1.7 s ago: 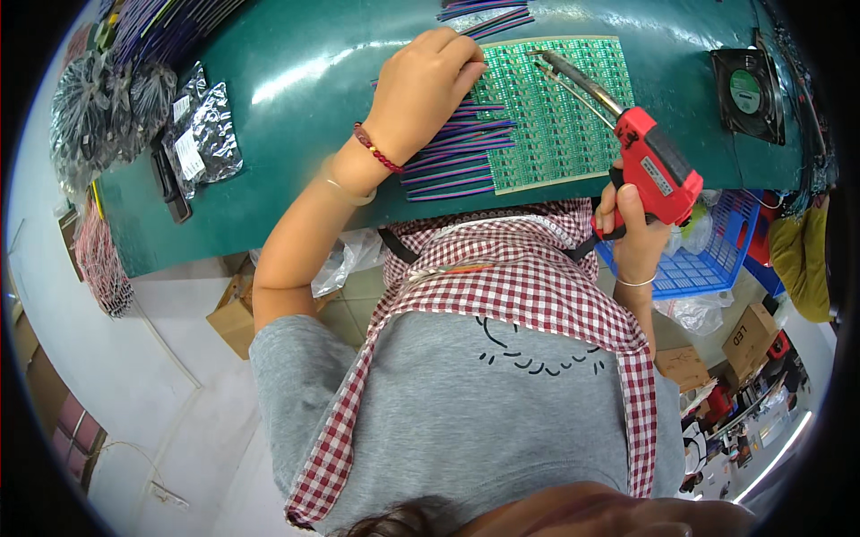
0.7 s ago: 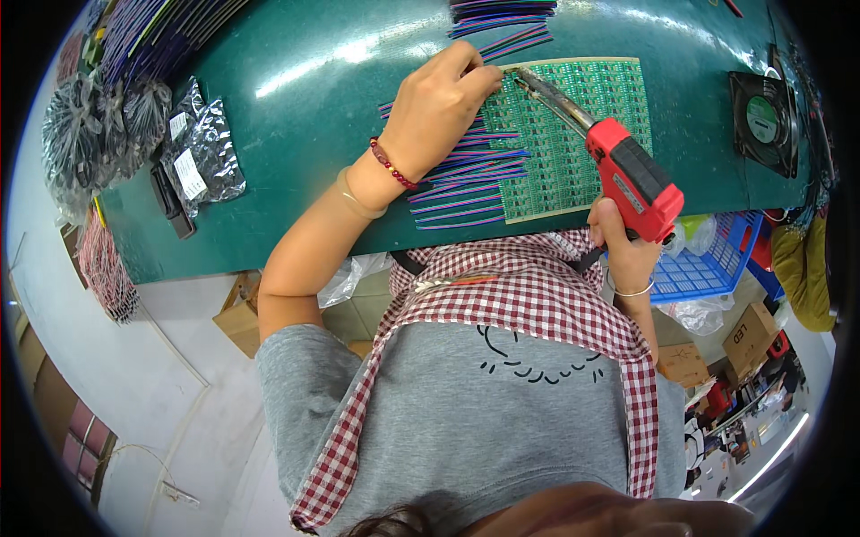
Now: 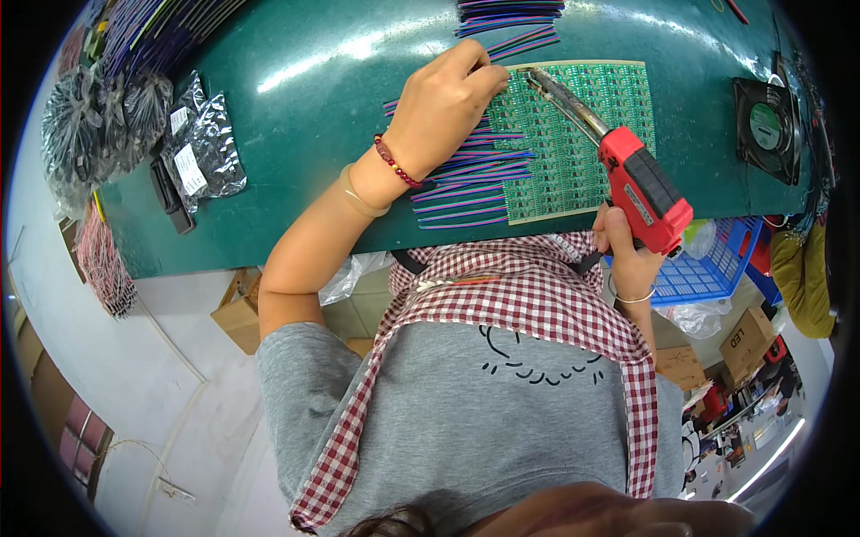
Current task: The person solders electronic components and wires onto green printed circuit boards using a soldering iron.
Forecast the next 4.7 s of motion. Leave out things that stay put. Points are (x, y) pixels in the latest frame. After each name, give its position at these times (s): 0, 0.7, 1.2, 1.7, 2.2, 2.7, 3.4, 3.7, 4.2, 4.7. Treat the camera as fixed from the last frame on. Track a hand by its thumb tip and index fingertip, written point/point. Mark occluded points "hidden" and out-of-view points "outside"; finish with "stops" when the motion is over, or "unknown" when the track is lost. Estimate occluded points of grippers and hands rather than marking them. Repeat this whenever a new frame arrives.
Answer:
right hand: (607, 208)/(601, 222) (608, 206)/(603, 218) (602, 211)/(600, 216) (607, 212)/(605, 221) (607, 213)/(607, 226) (610, 213)/(608, 224) (608, 211)/(607, 227) (609, 212)/(607, 225) (610, 214)/(612, 219) (590, 219)/(603, 207)

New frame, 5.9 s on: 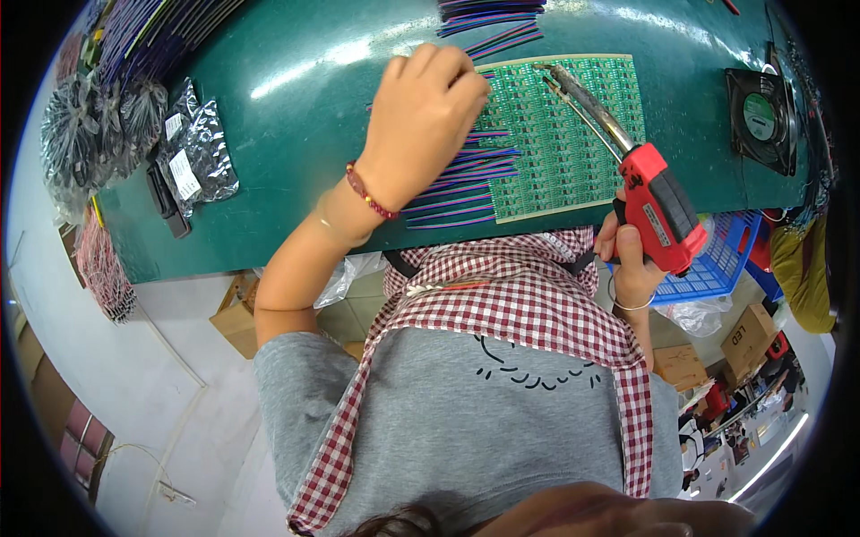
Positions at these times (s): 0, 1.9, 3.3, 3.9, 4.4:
red soldering gun: (654, 196) (633, 188) (678, 201) (615, 172) (607, 173)
left hand: (480, 99)/(479, 92) (474, 82)/(473, 74) stops
right hand: (620, 225)/(620, 187) (598, 220)/(603, 187) (647, 226)/(647, 188) (579, 208)/(585, 199) (579, 206)/(586, 193)

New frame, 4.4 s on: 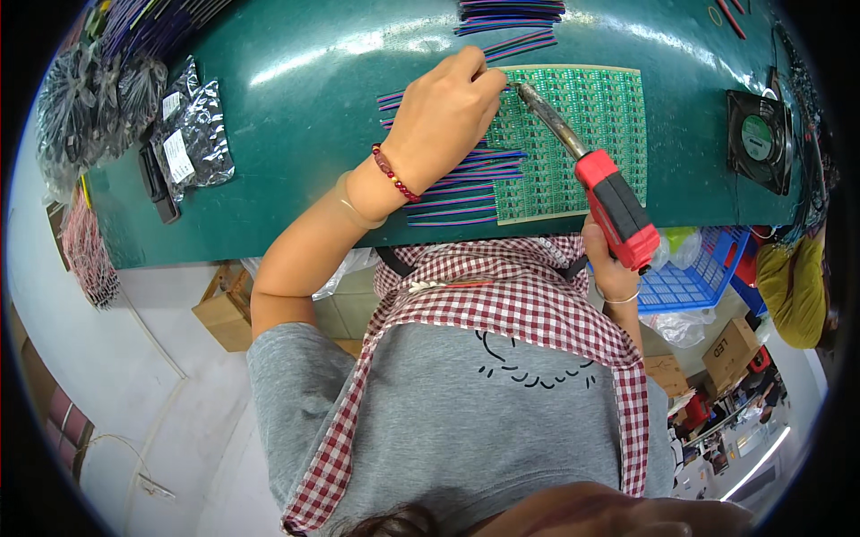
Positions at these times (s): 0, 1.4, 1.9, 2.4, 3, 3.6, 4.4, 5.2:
red soldering gun: (609, 197) (621, 204) (624, 206) (624, 206) (620, 206) (621, 204) (647, 212) (660, 220)
right hand: (578, 227)/(587, 214) (593, 228)/(593, 234) (585, 233)/(587, 223) (593, 229)/(594, 232) (589, 233)/(591, 229) (592, 230)/(593, 217) (606, 238)/(612, 209) (622, 244)/(622, 209)

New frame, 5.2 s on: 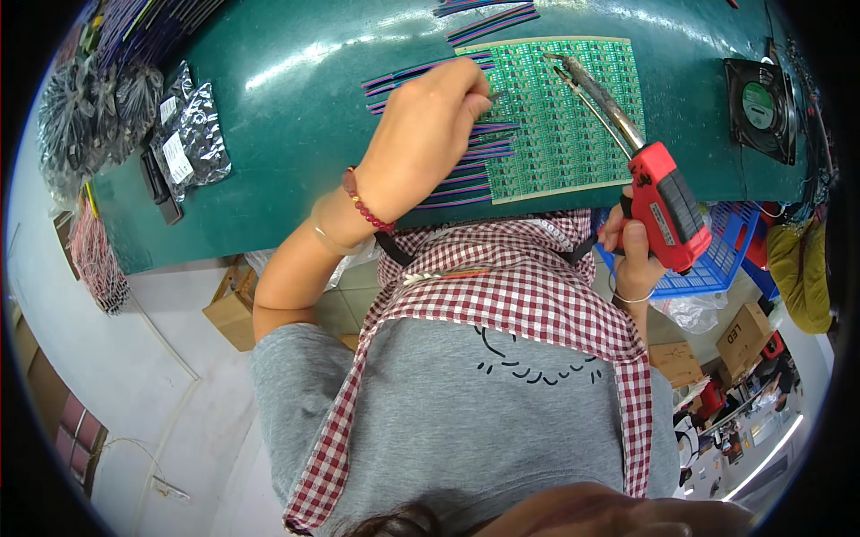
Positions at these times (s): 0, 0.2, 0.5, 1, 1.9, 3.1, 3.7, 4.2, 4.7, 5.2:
red soldering gun: (662, 195) (644, 186) (626, 181) (615, 184) (619, 186) (622, 192) (635, 197) (649, 200) (653, 205) (630, 193)
multicolored ribbon wire: hidden hidden hidden hidden hidden hidden hidden hidden (442, 120) (437, 98)
left hand: (484, 102)/(478, 96) (480, 75)/(477, 71) (488, 80)/(482, 73) (487, 80)/(483, 75) (487, 80)/(480, 73) (488, 77)/(481, 75) (489, 78)/(483, 76) (484, 91)/(481, 85) (494, 131)/(489, 124) (491, 89)/(485, 83)
right hand: (625, 221)/(623, 185) (615, 217)/(612, 180) (596, 209)/(598, 182) (588, 215)/(591, 195) (591, 215)/(589, 208) (589, 221)/(592, 197) (596, 225)/(599, 197) (611, 227)/(616, 188) (615, 231)/(619, 192) (599, 222)/(599, 188)

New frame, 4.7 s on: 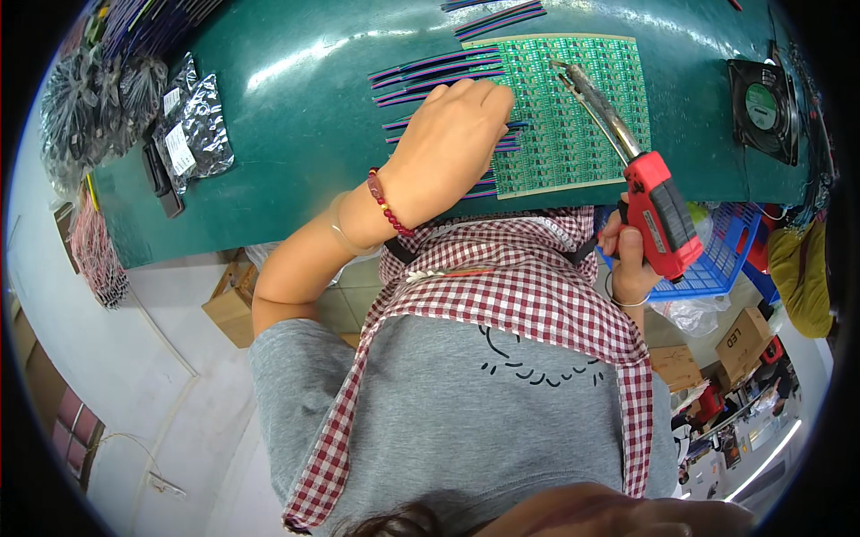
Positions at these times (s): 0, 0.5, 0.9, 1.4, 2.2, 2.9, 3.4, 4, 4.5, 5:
red soldering gun: (657, 204) (635, 192) (625, 193) (632, 197) (627, 197) (622, 199) (628, 201) (640, 199) (627, 199) (632, 205)
multicolored ribbon wire: (449, 115) (444, 93) stops
left hand: (501, 128)/(495, 120) (498, 85)/(492, 79) stops
right hand: (620, 230)/(624, 190) (604, 221)/(604, 187) (594, 220)/(594, 196) (598, 228)/(602, 192) (593, 226)/(594, 200) (592, 227)/(593, 211) (595, 229)/(597, 203) (606, 227)/(612, 195) (596, 225)/(597, 207) (597, 232)/(603, 203)

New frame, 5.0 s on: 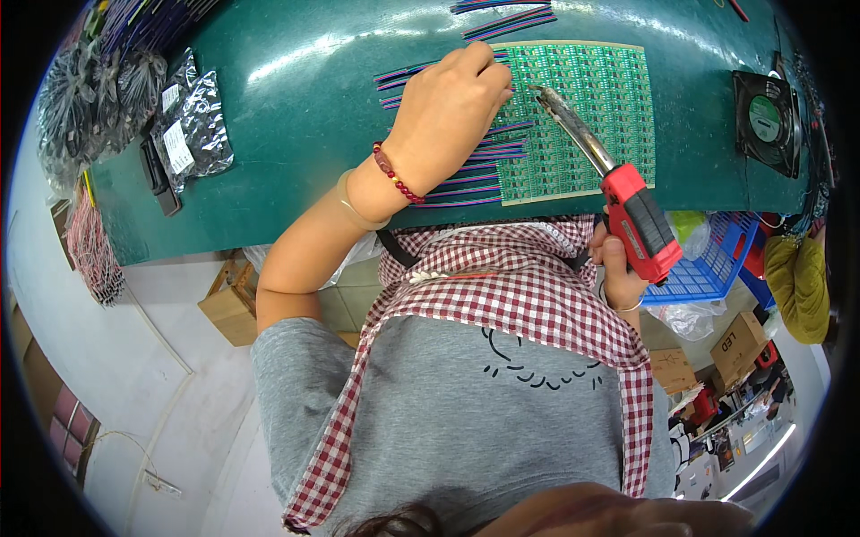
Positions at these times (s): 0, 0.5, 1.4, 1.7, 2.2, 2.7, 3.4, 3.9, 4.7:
red soldering gun: (634, 212) (638, 214) (620, 213) (641, 215) (628, 207) (626, 202) (642, 210) (663, 219) (623, 211)
left hand: (506, 93)/(497, 88) (507, 92)/(498, 88) (506, 95)/(498, 89) (505, 94)/(497, 91) (503, 92)/(499, 88) (501, 92)/(495, 87) (499, 91)/(495, 89) (510, 114)/(502, 105) (500, 103)/(499, 96)
right hand: (598, 238)/(606, 209) (600, 240)/(606, 208) (585, 237)/(589, 221) (604, 239)/(613, 203) (593, 235)/(593, 212) (591, 228)/(591, 212) (607, 236)/(614, 199) (625, 241)/(628, 201) (594, 241)/(592, 217)

